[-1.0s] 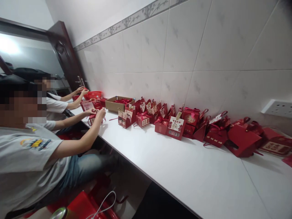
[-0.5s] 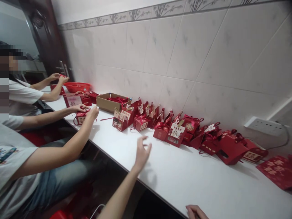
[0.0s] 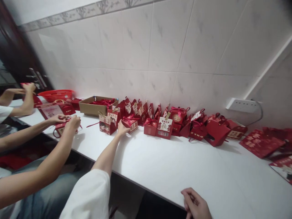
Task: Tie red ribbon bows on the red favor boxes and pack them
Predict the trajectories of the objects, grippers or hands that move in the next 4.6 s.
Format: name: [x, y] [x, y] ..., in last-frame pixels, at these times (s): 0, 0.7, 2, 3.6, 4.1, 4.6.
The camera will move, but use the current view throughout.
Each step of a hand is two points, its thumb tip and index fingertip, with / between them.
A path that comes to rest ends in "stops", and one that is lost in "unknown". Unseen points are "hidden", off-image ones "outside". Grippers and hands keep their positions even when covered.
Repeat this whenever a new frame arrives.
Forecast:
red favor box with ribbon bow: [143, 139] [179, 184] [181, 190] [188, 187] [200, 194] [210, 193]

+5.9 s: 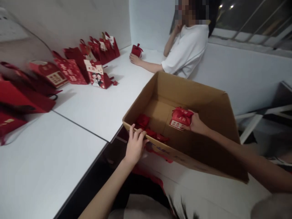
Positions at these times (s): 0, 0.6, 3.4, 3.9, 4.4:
right hand: [182, 122]/[186, 112] [186, 116]/[177, 120] unknown

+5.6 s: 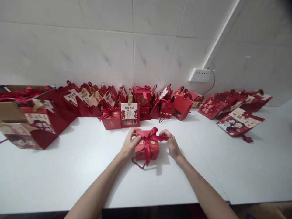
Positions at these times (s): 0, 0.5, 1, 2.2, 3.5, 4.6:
red favor box with ribbon bow: [147, 145] [150, 148] [152, 145] [146, 143] [147, 153] [150, 140]
left hand: [140, 136]/[140, 131] [149, 161]/[148, 150] [144, 146]/[147, 146] [143, 100]/[144, 104] unknown
right hand: [168, 133]/[160, 138] [161, 133]/[162, 140] [162, 132]/[163, 137] [160, 101]/[159, 105] [152, 144]/[162, 144] [161, 135]/[164, 137]

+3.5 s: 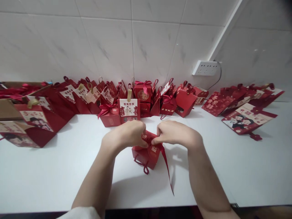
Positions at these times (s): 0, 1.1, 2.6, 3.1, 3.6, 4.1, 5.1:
red favor box with ribbon bow: [147, 152] [150, 138] stops
right hand: [153, 143]/[163, 142] [163, 133]/[166, 135] [159, 126]/[160, 126] [164, 125]/[169, 131] [165, 130]/[170, 134] [155, 128]/[151, 127] [153, 126]/[154, 125]

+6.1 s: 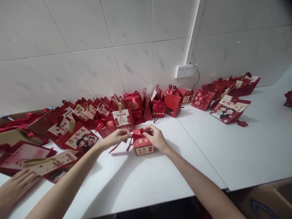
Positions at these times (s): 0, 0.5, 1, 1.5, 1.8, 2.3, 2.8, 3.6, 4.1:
red favor box with ribbon bow: [143, 142] [145, 148] stops
left hand: [134, 135]/[130, 140] [141, 132]/[142, 135] [139, 134]/[140, 134] [142, 136]/[144, 141] [142, 133]/[143, 143] [140, 134]/[140, 146] [140, 134]/[138, 147] [138, 138]/[137, 147] [140, 143]/[136, 151]
right hand: [144, 133]/[144, 131] [143, 137]/[141, 137] [142, 136]/[142, 136] [144, 135]/[144, 135] [144, 136]/[144, 136] [144, 138]/[148, 139] [146, 135]/[147, 139] [150, 140]/[154, 143] [156, 134]/[162, 143]

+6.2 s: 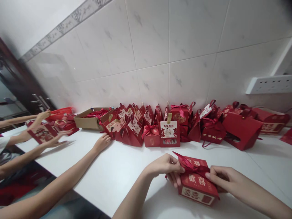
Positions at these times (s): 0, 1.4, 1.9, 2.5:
red favor box with ribbon bow: [197, 181] [195, 171] [195, 172] [196, 177]
left hand: [188, 172]/[179, 174] [183, 159]/[173, 164] [183, 156]/[178, 159] [186, 156]/[183, 154]
right hand: [201, 172]/[211, 185] [211, 170]/[221, 175] [216, 164]/[219, 171] [217, 162]/[216, 163]

